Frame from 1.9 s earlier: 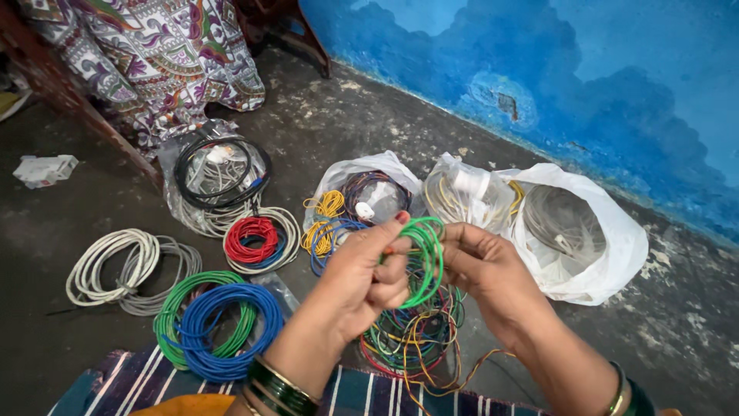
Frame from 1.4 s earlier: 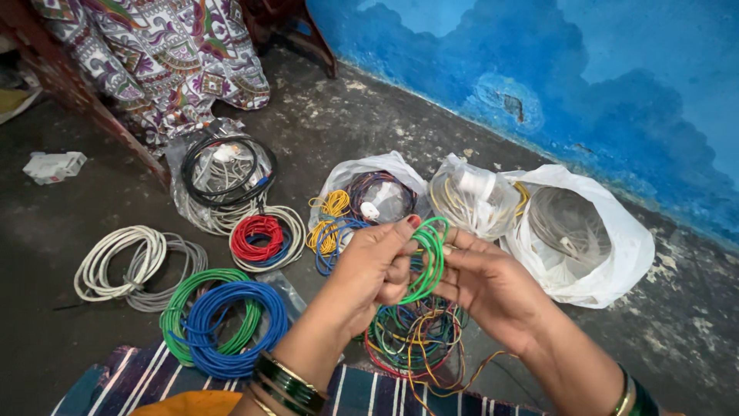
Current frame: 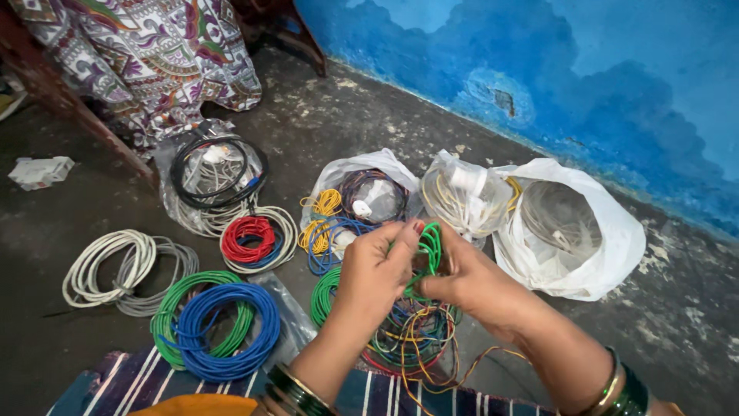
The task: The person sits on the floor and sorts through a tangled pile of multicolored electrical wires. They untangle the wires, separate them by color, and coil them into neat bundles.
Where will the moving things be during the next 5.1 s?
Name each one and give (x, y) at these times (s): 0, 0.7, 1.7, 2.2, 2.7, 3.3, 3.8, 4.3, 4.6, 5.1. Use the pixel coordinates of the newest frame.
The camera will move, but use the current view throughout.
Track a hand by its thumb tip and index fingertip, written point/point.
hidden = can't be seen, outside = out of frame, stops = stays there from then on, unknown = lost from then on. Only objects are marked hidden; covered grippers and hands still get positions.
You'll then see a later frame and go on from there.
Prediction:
small green wire coil: (427, 254) (380, 244) (398, 257) (399, 252) (413, 251) (396, 252) (390, 255) (395, 244) (397, 270) (396, 266)
left hand: (413, 229)/(420, 254) (353, 203)/(349, 237) (377, 219)/(364, 248) (373, 211)/(358, 244) (405, 219)/(411, 247) (368, 214)/(384, 221) (365, 215)/(375, 246) (380, 227)/(390, 254) (389, 229)/(394, 263) (407, 236)/(400, 249)
right hand: (421, 288)/(407, 232) (483, 256)/(460, 256) (401, 297)/(398, 288) (398, 296)/(388, 279) (399, 276)/(386, 265) (403, 268)/(391, 265) (395, 275)/(406, 254) (392, 291)/(395, 266) (394, 274)/(398, 262) (433, 245)/(429, 226)

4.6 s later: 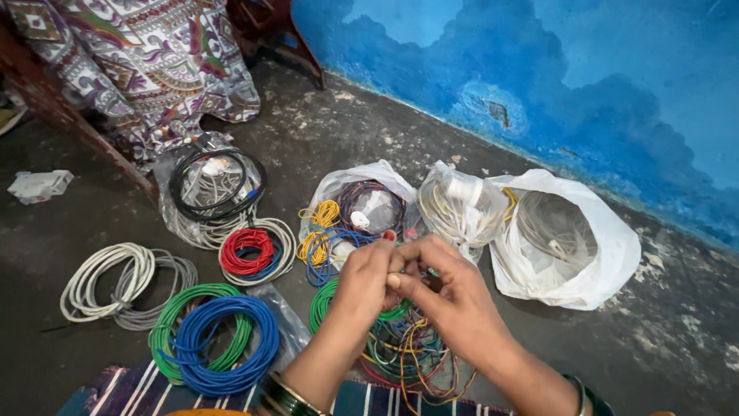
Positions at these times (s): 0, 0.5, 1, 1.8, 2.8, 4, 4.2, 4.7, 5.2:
small green wire coil: (395, 277) (394, 273) (361, 241) (359, 245) (424, 279) (404, 292) (405, 289) (403, 277) (375, 242)
yellow and red twisted wire: (421, 365) (421, 365) (425, 336) (438, 318) (408, 259) (408, 259) (427, 232) (444, 228) (405, 226)
left hand: (387, 236)/(393, 270) (405, 243)/(398, 256) (378, 234)/(371, 235) (368, 250)/(378, 253) (415, 258)/(430, 278) (397, 264)/(392, 285) (392, 255)/(384, 282) (380, 245)/(379, 266) (340, 217)/(348, 230)
right hand: (392, 282)/(396, 270) (431, 252)/(427, 232) (432, 309)/(431, 294) (459, 260)/(454, 252) (453, 215)/(452, 211) (422, 254)/(421, 244) (474, 214)/(471, 204) (504, 210)/(503, 206) (485, 247)/(478, 244)

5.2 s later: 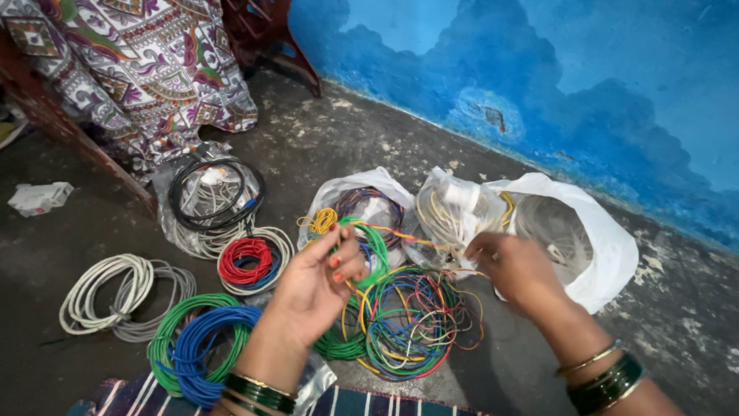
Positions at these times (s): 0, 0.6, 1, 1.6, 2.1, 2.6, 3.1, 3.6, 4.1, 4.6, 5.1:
small green wire coil: (369, 251) (368, 241) (409, 280) (357, 241) (394, 261) (361, 254) (401, 295) (407, 267) (406, 271) (412, 279) (413, 278)
yellow and red twisted wire: (398, 235) (381, 273) (412, 254) (365, 267) (403, 294) (386, 265) (403, 279) (409, 272) (409, 259) (412, 271) (410, 265)
left hand: (334, 226)/(343, 239) (376, 245)/(387, 246) (394, 260)/(403, 277) (357, 240)/(372, 236) (397, 273)/(400, 267) (354, 247)/(367, 244) (406, 288)/(418, 293) (420, 284)/(427, 281) (408, 265)/(409, 265) (411, 287)/(421, 276) (410, 265)/(418, 280)
right hand: (480, 254)/(472, 251) (388, 346)/(371, 335) (434, 246)/(432, 244) (404, 330)/(406, 307) (415, 306)/(410, 296) (420, 309)/(416, 294) (413, 287)/(413, 275) (424, 266)/(421, 284) (426, 261)/(417, 274) (431, 265)/(421, 276) (419, 273)/(414, 284)

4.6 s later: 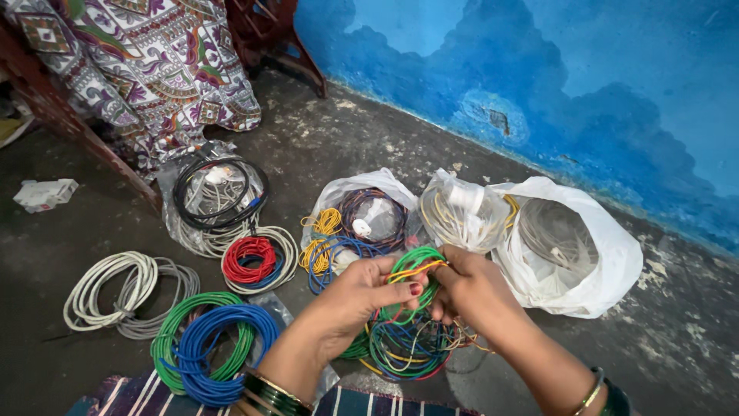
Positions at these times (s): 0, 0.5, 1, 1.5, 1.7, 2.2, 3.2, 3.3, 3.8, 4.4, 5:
small green wire coil: (416, 280) (416, 279) (398, 286) (404, 271) (391, 273) (361, 237) (426, 280) (417, 273) (350, 230) (417, 290) (404, 285)
yellow and red twisted wire: (416, 272) (413, 266) (405, 266) (404, 248) (403, 250) (366, 270) (431, 277) (427, 268) (352, 253) (423, 282) (413, 273)
tangle of thin red, white and dark wires: (446, 335) (446, 335) (446, 335) (446, 335) (446, 335) (446, 335) (446, 335) (446, 335) (446, 335) (469, 303) (458, 314)
left hand: (414, 288)/(424, 278) (413, 266)/(422, 281) (384, 243)/(384, 272) (395, 254)/(419, 264) (374, 240)/(405, 255) (368, 231)/(394, 228) (416, 256)/(427, 287) (400, 248)/(416, 271) (352, 218)/(385, 237) (402, 257)/(410, 297) (377, 241)/(388, 279)
right hand: (434, 267)/(424, 277) (422, 274)/(417, 285) (411, 276)/(415, 277) (424, 253)/(411, 276) (412, 255)/(394, 265) (396, 364)/(399, 352) (444, 251)/(446, 250) (438, 247)/(440, 259) (372, 375)/(383, 343) (444, 273)/(451, 264) (435, 267)/(452, 280)

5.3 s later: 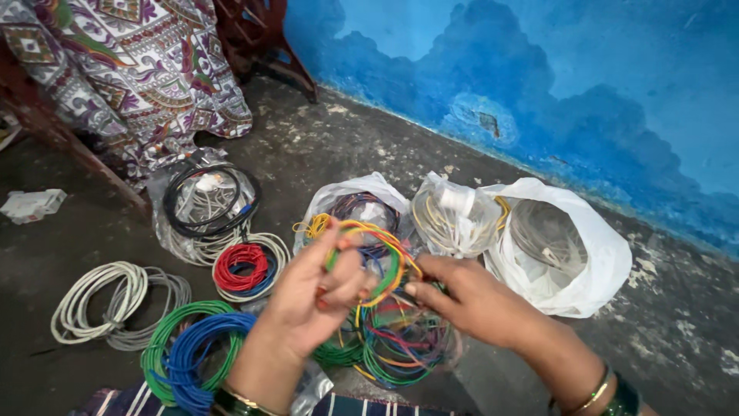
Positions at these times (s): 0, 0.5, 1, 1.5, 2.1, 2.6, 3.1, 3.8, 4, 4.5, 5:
small green wire coil: (369, 266) (333, 236) (333, 238) (348, 242) (345, 241) (354, 244) (366, 255) (403, 282) (387, 274) (353, 250) (385, 291)
yellow and red twisted wire: (381, 254) (351, 222) (350, 228) (360, 224) (357, 226) (385, 220) (400, 228) (415, 261) (414, 245) (406, 236) (393, 285)
tangle of thin red, white and dark wires: (418, 324) (413, 288) (433, 296) (439, 269) (414, 305) (405, 306) (412, 315) (433, 285) (421, 306) stops
left hand: (326, 222)/(346, 249) (279, 206)/(301, 224) (281, 209)/(302, 228) (300, 209)/(321, 232) (295, 208)/(317, 232) (343, 225)/(359, 246) (364, 243)/(378, 250) (388, 257)/(400, 270) (375, 261)/(388, 272) (358, 254)/(351, 265) (378, 262)/(379, 284)
right hand: (408, 287)/(419, 287) (433, 252)/(420, 238) (441, 250)/(434, 245) (471, 219)/(466, 215) (425, 278)/(418, 278) (426, 282)/(413, 269) (426, 286)/(416, 277) (464, 245)/(463, 245) (481, 228)/(483, 225) (478, 223)/(459, 221) (411, 283)/(404, 250)

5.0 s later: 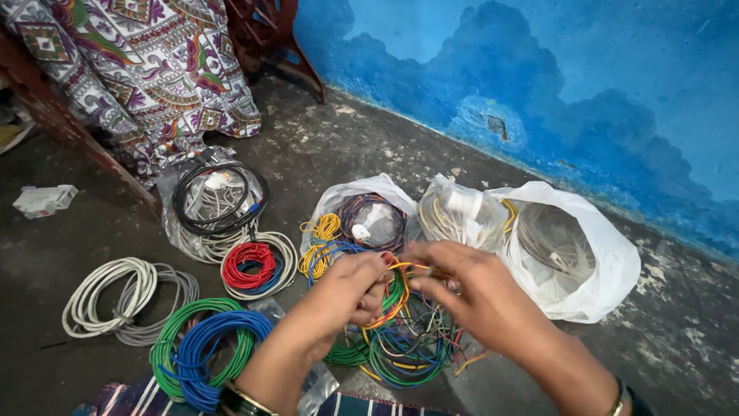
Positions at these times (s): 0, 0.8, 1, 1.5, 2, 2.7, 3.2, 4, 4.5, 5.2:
small green wire coil: (390, 292) (391, 284) (373, 265) (389, 243) (400, 284) (409, 287) (395, 282) (380, 274) (362, 261) (380, 274)
yellow and red twisted wire: (398, 287) (399, 281) (382, 268) (402, 246) (406, 278) (417, 284) (399, 280) (383, 270) (362, 258) (389, 262)
tangle of thin red, white and dark wires: (427, 326) (427, 326) (427, 326) (427, 326) (427, 326) (427, 326) (427, 326) (419, 306) (429, 298) (431, 304)
left hand: (384, 263)/(384, 285) (365, 242)/(377, 268) (337, 233)/(353, 256) (403, 262)/(396, 251) (403, 265)/(405, 276) (410, 258)/(408, 261) (371, 243)/(375, 241) (367, 249)/(372, 260) (341, 241)/(349, 252) (370, 250)/(383, 253)
right hand: (416, 284)/(410, 252) (422, 282)/(414, 274) (408, 310)/(398, 284) (399, 323)/(394, 327) (416, 290)/(427, 264) (418, 277)/(414, 260) (418, 271)/(402, 255) (438, 329)/(424, 300) (459, 254)/(447, 249) (450, 258)/(435, 262)

